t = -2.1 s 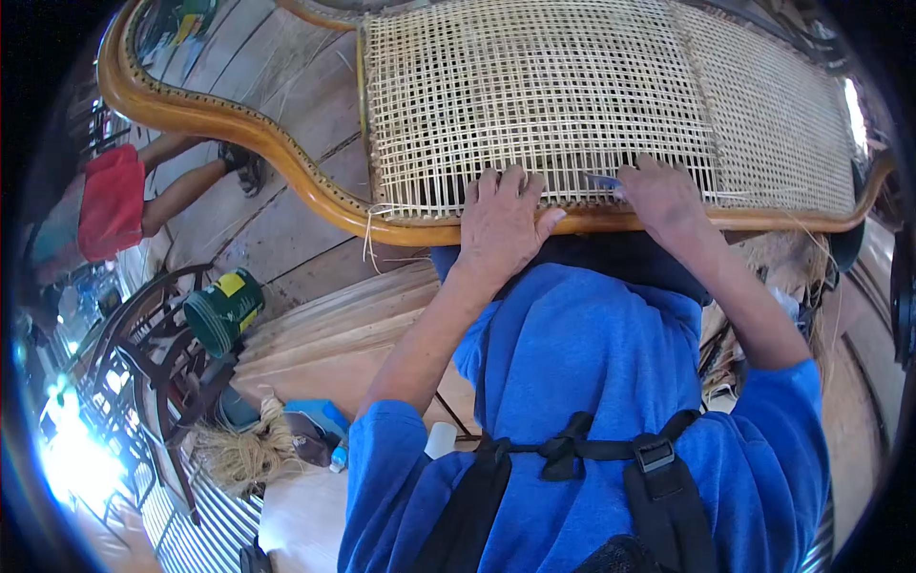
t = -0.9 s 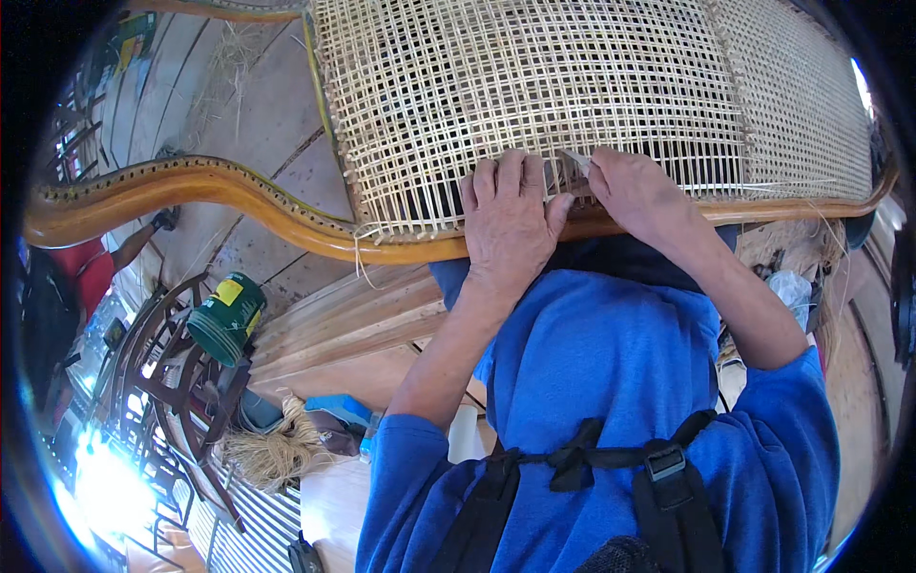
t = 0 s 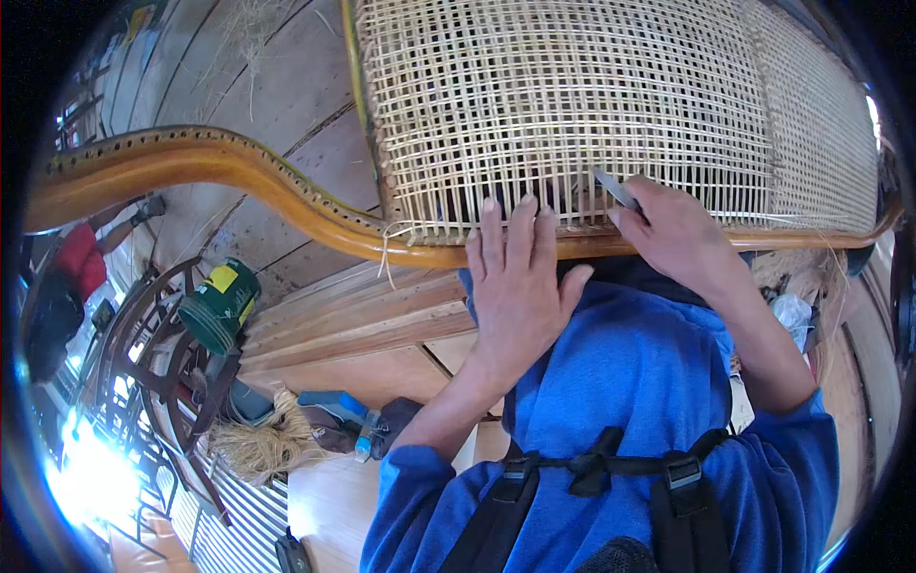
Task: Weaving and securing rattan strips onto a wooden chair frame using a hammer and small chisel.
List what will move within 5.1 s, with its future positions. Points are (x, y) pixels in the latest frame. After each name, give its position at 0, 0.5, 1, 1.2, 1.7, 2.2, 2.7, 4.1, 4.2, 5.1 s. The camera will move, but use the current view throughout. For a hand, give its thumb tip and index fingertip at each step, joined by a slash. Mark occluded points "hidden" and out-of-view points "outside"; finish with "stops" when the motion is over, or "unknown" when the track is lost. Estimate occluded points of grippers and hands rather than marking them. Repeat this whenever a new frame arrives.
wooden chair frame with woven rattan: (637, 115) (637, 115) (592, 77) (608, 78) (668, 96) (637, 87) stops
small knife with dark handle: (624, 196) (583, 210) (567, 202) (573, 150) (775, 180) (772, 165) (781, 162) (670, 179) (675, 199) (752, 216)
left hand: (576, 266)/(542, 218) (375, 268)/(344, 245) (304, 230)/(330, 195) (300, 212)/(333, 185) (414, 164)/(362, 138) (654, 224)/(639, 188) (661, 228)/(640, 190) (627, 216)/(599, 174) (626, 214)/(597, 172) (724, 239)/(721, 205)
right hand: (615, 213)/(629, 211) (584, 229)/(595, 212) (578, 227)/(584, 209) (587, 192)/(588, 173) (768, 193)/(776, 181) (763, 179)/(767, 176) (777, 181)/(780, 179) (676, 193)/(679, 185) (685, 215)/(689, 204) (761, 223)/(762, 213)

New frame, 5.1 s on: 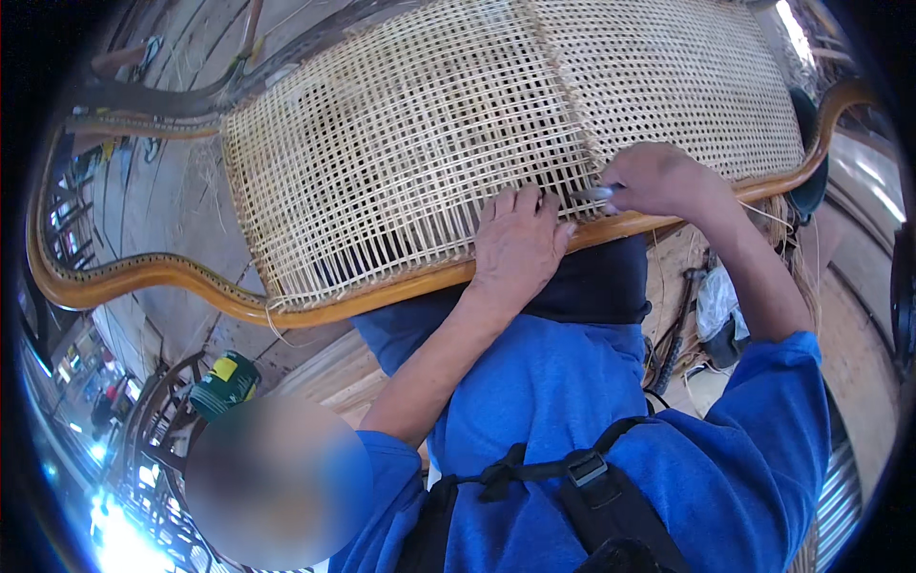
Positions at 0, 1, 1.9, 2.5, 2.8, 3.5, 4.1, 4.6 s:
small knife with dark handle: (601, 193) (629, 137) (613, 197) (616, 172) (557, 200) (447, 216) (448, 242) (447, 260)
left hand: (567, 231)/(552, 200) (579, 227)/(557, 182) (534, 301)/(528, 295) (527, 294)/(522, 289) (539, 290)/(533, 285) (541, 294)/(531, 292) (374, 239)/(381, 219) (376, 231)/(389, 211)
right hand: (611, 195)/(615, 184) (623, 154)/(634, 151) (634, 213)/(617, 191) (639, 187)/(632, 167) (577, 211)/(559, 192) (453, 230)/(449, 215) (434, 251)/(448, 255) (426, 236)/(436, 257)

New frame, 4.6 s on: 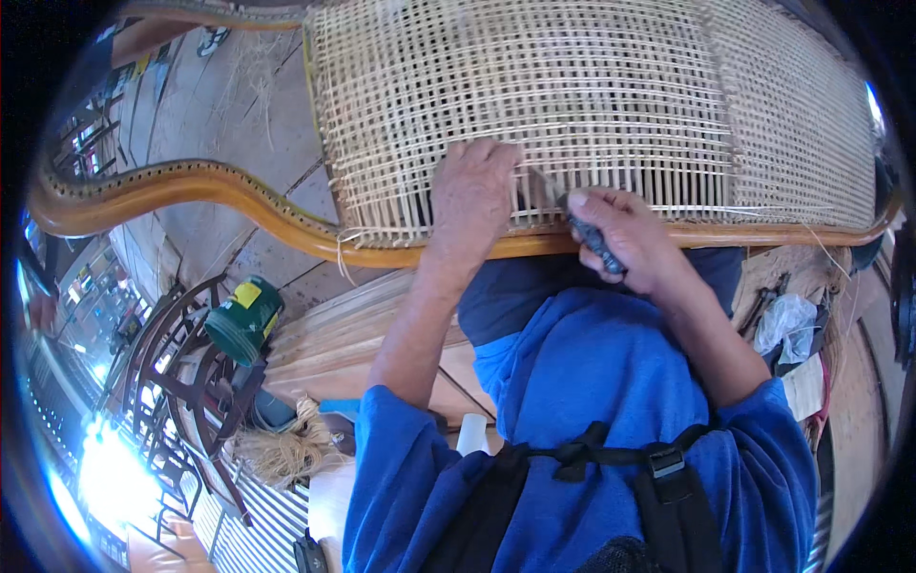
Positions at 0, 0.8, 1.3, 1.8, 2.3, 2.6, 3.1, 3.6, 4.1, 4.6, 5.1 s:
small knife with dark handle: (580, 226) (639, 215) (720, 332) (703, 318) stops
pruning shears with black loop handle: hidden hidden hidden hidden (730, 361) (747, 316) (761, 260) (761, 264) (755, 261) (702, 340) (713, 347)
long thin rattan strip: hidden hidden hidden hidden (836, 259) (827, 246) (818, 237) (818, 232) (820, 234) (823, 261) (763, 290)
left hand: (495, 175)/(516, 156) (573, 165)/(585, 153) (557, 167)/(560, 140) (551, 162)/(547, 136) (747, 138)/(740, 128) (749, 159)/(737, 147) (752, 173)/(739, 160) (748, 172)/(738, 167) (748, 164)/(739, 165) (759, 271)/(751, 254) (590, 279)/(586, 271)
right hand: (570, 197)/(570, 221) (631, 197)/(619, 209) (706, 337)/(712, 328) (684, 342)/(695, 335) (733, 361)/(739, 344) (747, 285)/(730, 285) (737, 208)/(744, 239) (737, 218)/(745, 236) (735, 219)/(733, 227) (708, 314)/(709, 317) (806, 319)/(812, 311)

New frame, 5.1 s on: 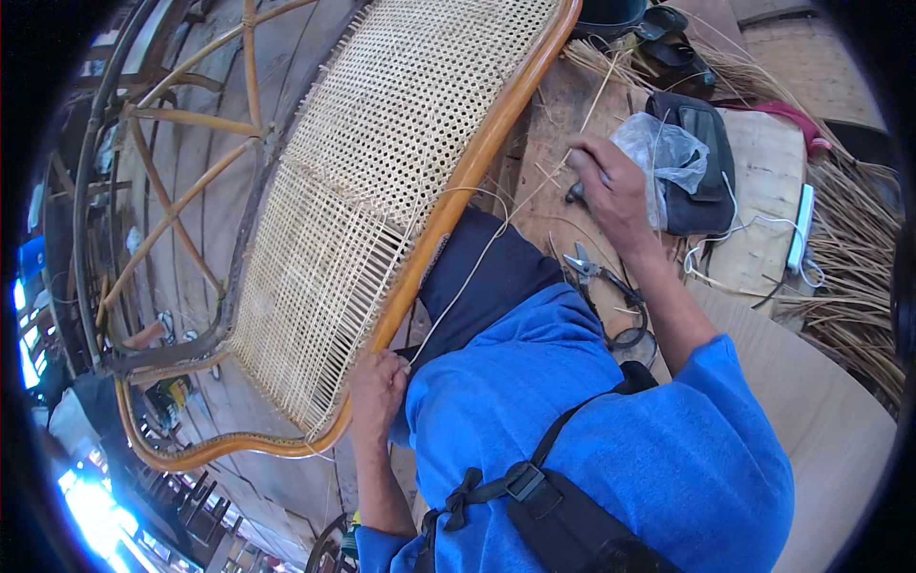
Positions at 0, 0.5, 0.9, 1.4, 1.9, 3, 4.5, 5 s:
long thin rattan strip: (508, 219) (558, 217) (540, 220) (598, 277) (579, 282) (535, 249) (629, 289) (629, 289)
left hand: (405, 367)/(401, 364) (386, 377)/(381, 381) (387, 220)/(383, 218) (383, 215)/(372, 203) (362, 220)/(367, 213) (365, 227)/(364, 219) (367, 212)/(367, 220) (368, 215)/(369, 223)
right hand: (576, 159)/(570, 145) (537, 91)/(547, 87) (549, 81)/(560, 78) (592, 194)/(595, 191) (545, 101)/(560, 97) (611, 120)/(605, 134) (653, 254)/(651, 254) (627, 202)/(631, 187)

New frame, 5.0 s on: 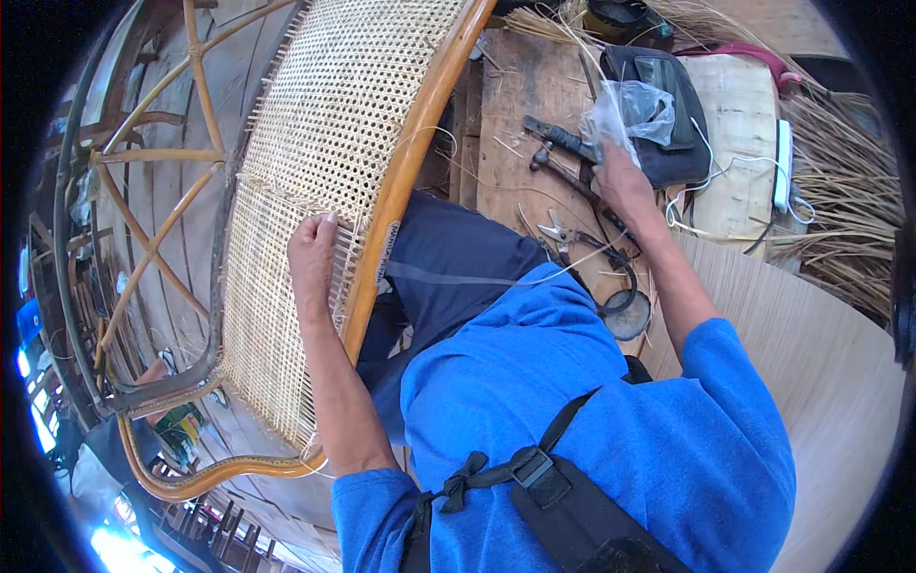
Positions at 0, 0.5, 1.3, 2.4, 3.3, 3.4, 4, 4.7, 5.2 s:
thin metal awl with dark handle: hidden hidden hidden hidden (599, 251) (575, 242) (247, 235) (251, 255) (245, 256)
right hand: (599, 164)/(602, 148) (626, 156)/(627, 141) (579, 192)/(584, 178) (576, 286)/(583, 252) (587, 258)/(592, 248) (591, 223)/(592, 220) (243, 113)/(255, 138) (242, 201)/(263, 205) (231, 192)/(251, 192)

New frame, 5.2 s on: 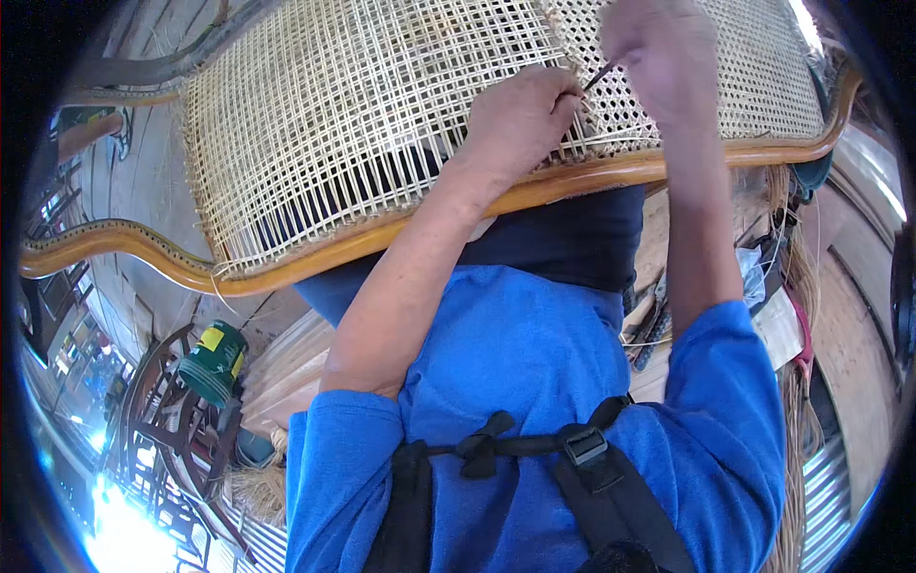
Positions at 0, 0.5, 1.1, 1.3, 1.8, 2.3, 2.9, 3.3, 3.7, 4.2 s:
thin metal awl with dark handle: (611, 63) (628, 300) stops
left hand: (572, 98)/(568, 88) (589, 89)/(584, 79) (583, 92)/(579, 83) (586, 94)/(581, 84) (599, 94)/(595, 87) (608, 99)/(602, 92) (609, 97)/(599, 88) (605, 93)/(591, 84) (602, 92)/(586, 87) (585, 87)/(571, 79)
right hand: outside/(626, 4) (644, 254)/(642, 257) (724, 157)/(730, 156) (736, 188)/(740, 186) (697, 166)/(694, 158) (655, 130)/(653, 131) (648, 127)/(648, 131) (642, 122)/(643, 129) (641, 121)/(642, 129) (748, 239)/(747, 231)

